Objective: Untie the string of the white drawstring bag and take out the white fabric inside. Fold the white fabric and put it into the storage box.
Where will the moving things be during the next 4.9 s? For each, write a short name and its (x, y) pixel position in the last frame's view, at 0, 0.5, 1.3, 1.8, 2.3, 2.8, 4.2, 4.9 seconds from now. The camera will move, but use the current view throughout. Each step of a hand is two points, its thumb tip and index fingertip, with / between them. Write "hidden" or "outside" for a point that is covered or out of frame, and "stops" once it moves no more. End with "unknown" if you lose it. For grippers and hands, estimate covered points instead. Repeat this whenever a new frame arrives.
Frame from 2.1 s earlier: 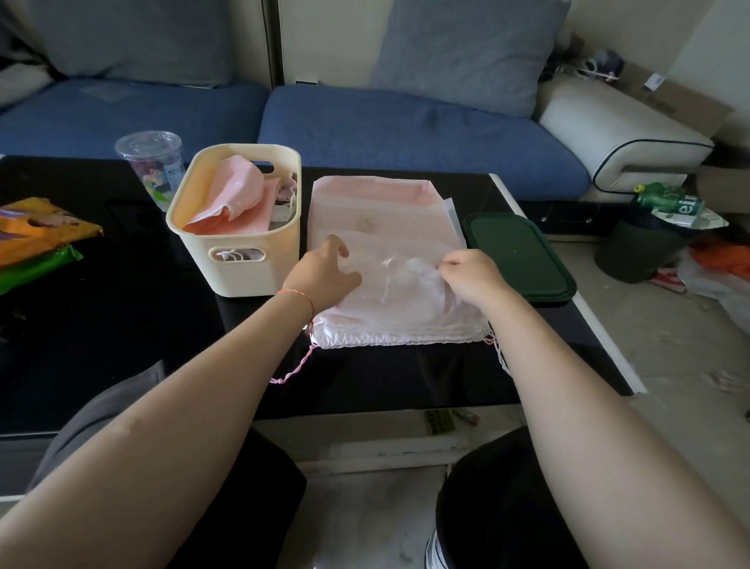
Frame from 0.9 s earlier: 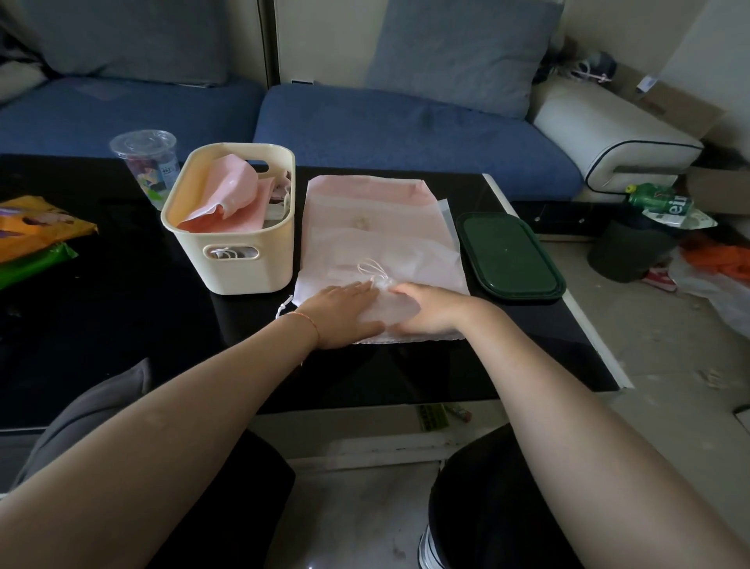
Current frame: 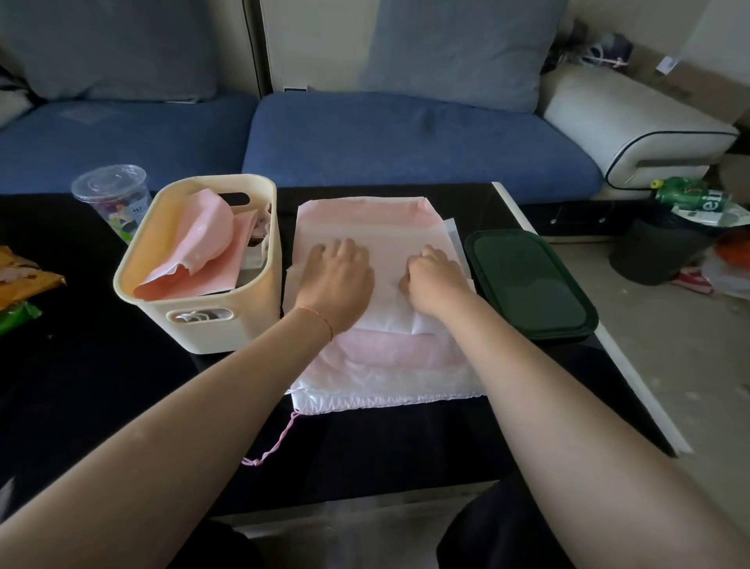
translucent white drawstring bag: (387, 293) (386, 309) (390, 317) (401, 325) (300, 215) (224, 224) (206, 252) (232, 215)
left hand: (365, 264)/(357, 259) (380, 297)/(375, 268) (383, 303)/(380, 272) (369, 288)/(373, 248) (149, 215)/(147, 196) (183, 264)/(185, 262) (159, 167)/(176, 146) (189, 183)/(213, 154)
right hand: (411, 275)/(415, 278) (400, 274)/(409, 278) (405, 284)/(408, 267) (381, 300)/(403, 293) (319, 190)/(334, 160) (222, 213)/(241, 224) (187, 196)/(221, 164) (199, 126)/(216, 137)

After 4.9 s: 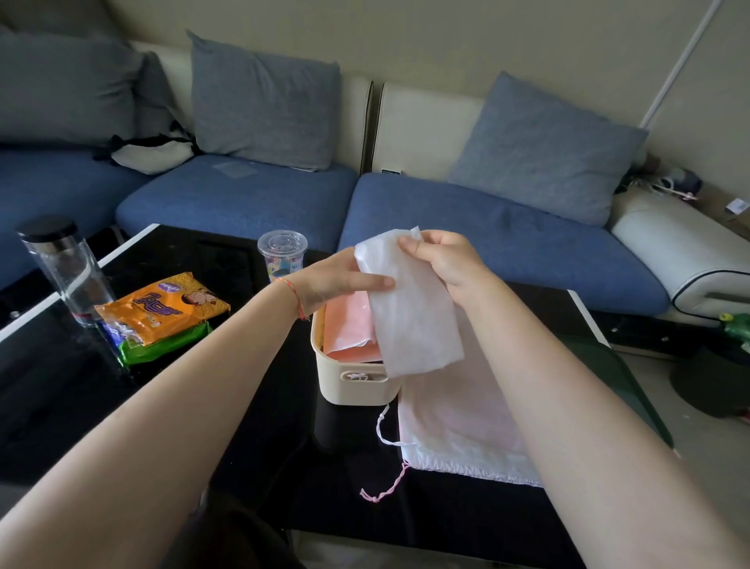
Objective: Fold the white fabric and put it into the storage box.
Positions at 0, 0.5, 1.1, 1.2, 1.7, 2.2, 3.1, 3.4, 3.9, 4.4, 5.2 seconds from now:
translucent white drawstring bag: (410, 305) (358, 288) (368, 312) (369, 312) (368, 318) (341, 290) (344, 305) stops
translucent white drawstring bag with a stain: (459, 397) (459, 397) (459, 397) (459, 397) (459, 397) (459, 397) (495, 389) (499, 373) (496, 367) (508, 375) (516, 407)
cream plastic storage box: (354, 355) (354, 355) (370, 337) (373, 336) (375, 338) (356, 334) (342, 327) stops
left hand: (394, 282)/(404, 261) (345, 270)/(339, 229) (400, 333)/(384, 293) (405, 347)/(382, 297) (389, 359)/(373, 307) (382, 312)/(376, 286) (447, 413)/(439, 402) (446, 403)/(443, 391) (413, 386)/(417, 375) (422, 376)/(415, 391) (469, 397)/(473, 420)
right hand: (398, 241)/(400, 245) (368, 273)/(394, 238) (401, 292)/(400, 284) (402, 301)/(401, 282) (406, 307)/(415, 309) (399, 296)/(397, 326) (448, 473)/(437, 404) (476, 404)/(464, 401) (529, 415)/(535, 382) (554, 419)/(568, 431) (546, 400)/(550, 420)

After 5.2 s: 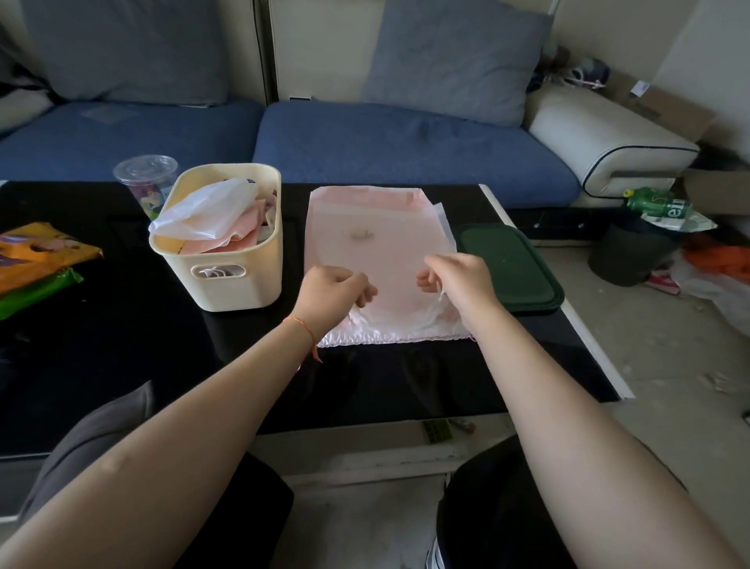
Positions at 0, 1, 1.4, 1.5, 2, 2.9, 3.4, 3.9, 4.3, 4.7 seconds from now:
translucent white drawstring bag with a stain: (383, 267) (382, 265) (383, 262) (382, 263) (374, 281) (372, 270) (369, 267) (365, 267) (352, 262) (368, 268)
left hand: (357, 280)/(364, 302) (346, 281)/(311, 305) (318, 279)/(300, 300) (319, 283)/(301, 296) (352, 216)/(367, 231) (361, 287)/(323, 304) (364, 291)/(355, 302) (372, 284)/(374, 294) (384, 292)/(384, 305) (379, 287)/(379, 304)
right hand: (434, 270)/(437, 286) (432, 278)/(457, 300) (442, 273)/(460, 288) (435, 277)/(459, 291) (425, 215)/(416, 219) (384, 321)/(399, 314) (355, 303)/(377, 317) (390, 261)/(402, 276) (363, 260)/(362, 272) (394, 260)/(406, 283)

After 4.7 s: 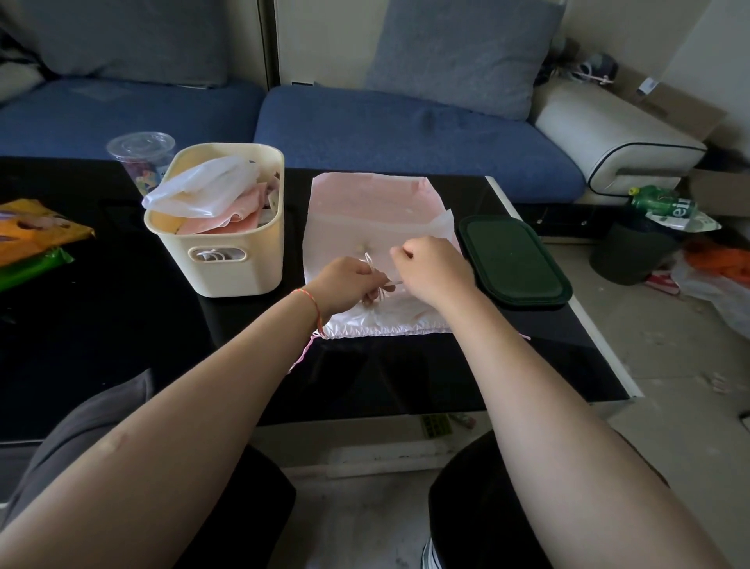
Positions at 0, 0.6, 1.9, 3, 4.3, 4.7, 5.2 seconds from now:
left hand: (385, 276)/(385, 294) (378, 268)/(380, 284) (365, 270)/(365, 274) (358, 254)/(365, 263) (323, 257)/(336, 266) (324, 198)/(321, 243) (384, 292)/(364, 285)
right hand: (402, 248)/(415, 273) (395, 273)/(387, 268) (382, 277)/(377, 264) (447, 221)/(434, 221) (423, 243)/(424, 260) (408, 284)/(398, 281) (405, 285)/(395, 282)

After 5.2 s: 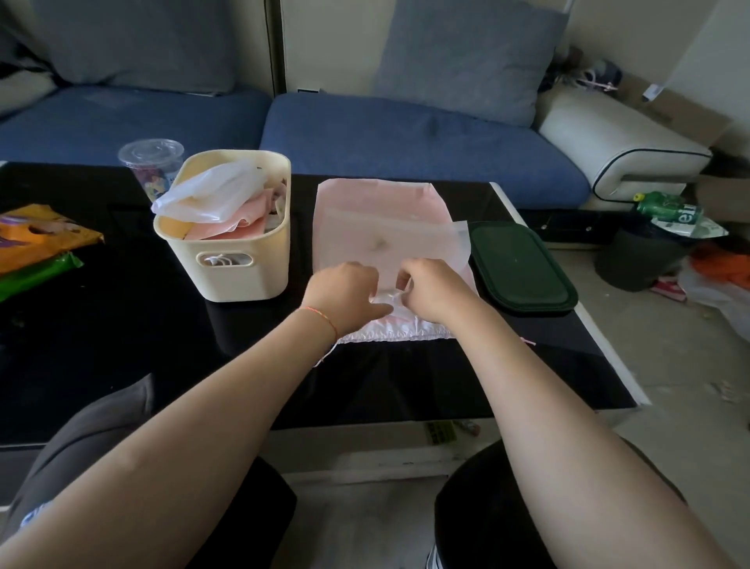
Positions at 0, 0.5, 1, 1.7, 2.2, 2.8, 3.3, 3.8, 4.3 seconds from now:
translucent white drawstring bag with a stain: (387, 253) (393, 253) (383, 256) (393, 249) (393, 251) (392, 250) (393, 250) (441, 263) (492, 296)
left hand: (389, 297)/(369, 290) (383, 266)/(382, 280) (393, 281)/(382, 300) (379, 279)/(382, 293) (374, 274)/(375, 267) (383, 284)/(376, 286) (380, 277)/(370, 286) (387, 275)/(382, 276) (394, 283)/(382, 279)
right hand: (410, 290)/(401, 288) (397, 291)/(397, 293) (397, 270)/(395, 263) (389, 285)/(386, 279) (380, 284)/(388, 268) (385, 277)/(387, 272) (388, 273)/(385, 274) (393, 286)/(392, 295) (393, 283)/(389, 281)

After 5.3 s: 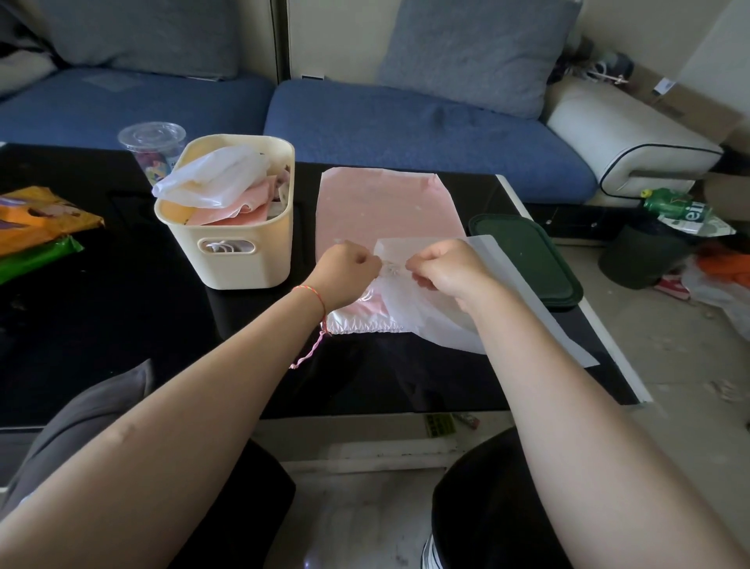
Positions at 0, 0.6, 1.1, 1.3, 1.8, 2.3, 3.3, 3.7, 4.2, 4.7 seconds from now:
translucent white drawstring bag with a stain: (469, 296) (464, 290) (402, 272) (402, 276) (389, 289) (390, 287) (385, 287) (385, 282) stops
left hand: (369, 262)/(354, 282) (363, 260)/(367, 265) (367, 278)/(348, 295) (352, 281)/(340, 290) (333, 288)/(321, 298) (394, 322)/(405, 285) (367, 311)/(358, 278) (392, 325)/(388, 295) (369, 301)/(374, 296) (364, 243)/(362, 232)
right hand: (412, 265)/(410, 269) (397, 311)/(395, 304) (434, 284)/(456, 290) (442, 274)/(458, 290) (437, 291)/(462, 308) (440, 290)/(450, 277) (397, 311)/(393, 280) (417, 332)/(391, 299) (410, 324)/(400, 300) (406, 254)/(415, 264)

